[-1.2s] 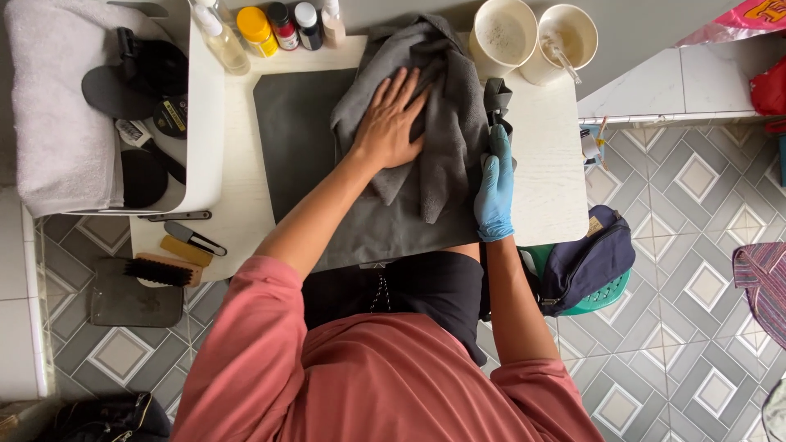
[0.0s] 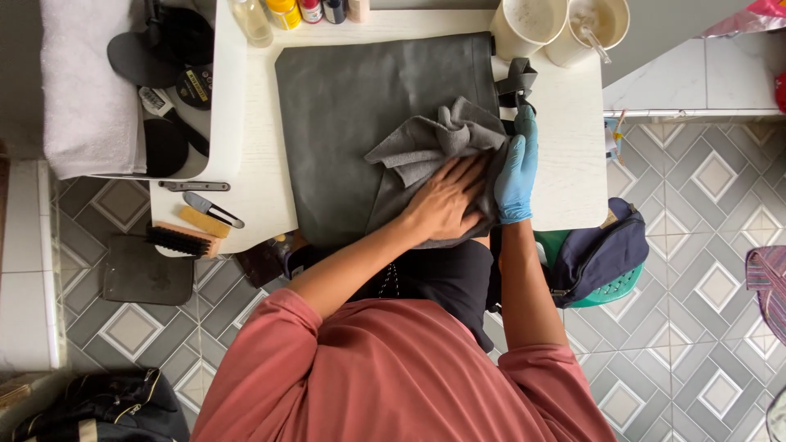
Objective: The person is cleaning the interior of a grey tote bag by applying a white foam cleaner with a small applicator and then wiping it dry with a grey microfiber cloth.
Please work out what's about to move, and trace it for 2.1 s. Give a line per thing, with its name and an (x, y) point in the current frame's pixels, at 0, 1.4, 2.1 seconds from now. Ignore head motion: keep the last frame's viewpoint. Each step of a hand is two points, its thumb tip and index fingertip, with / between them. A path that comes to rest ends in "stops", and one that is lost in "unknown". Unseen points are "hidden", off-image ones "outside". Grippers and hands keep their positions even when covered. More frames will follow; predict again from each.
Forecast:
grey microfiber cloth: (432, 162) (432, 158) (384, 148)
left hand: (479, 218)/(484, 182) (460, 197)/(485, 181) (325, 192)/(306, 157)
right hand: (517, 131)/(529, 110) (522, 138)/(543, 113) (350, 175)/(342, 129)

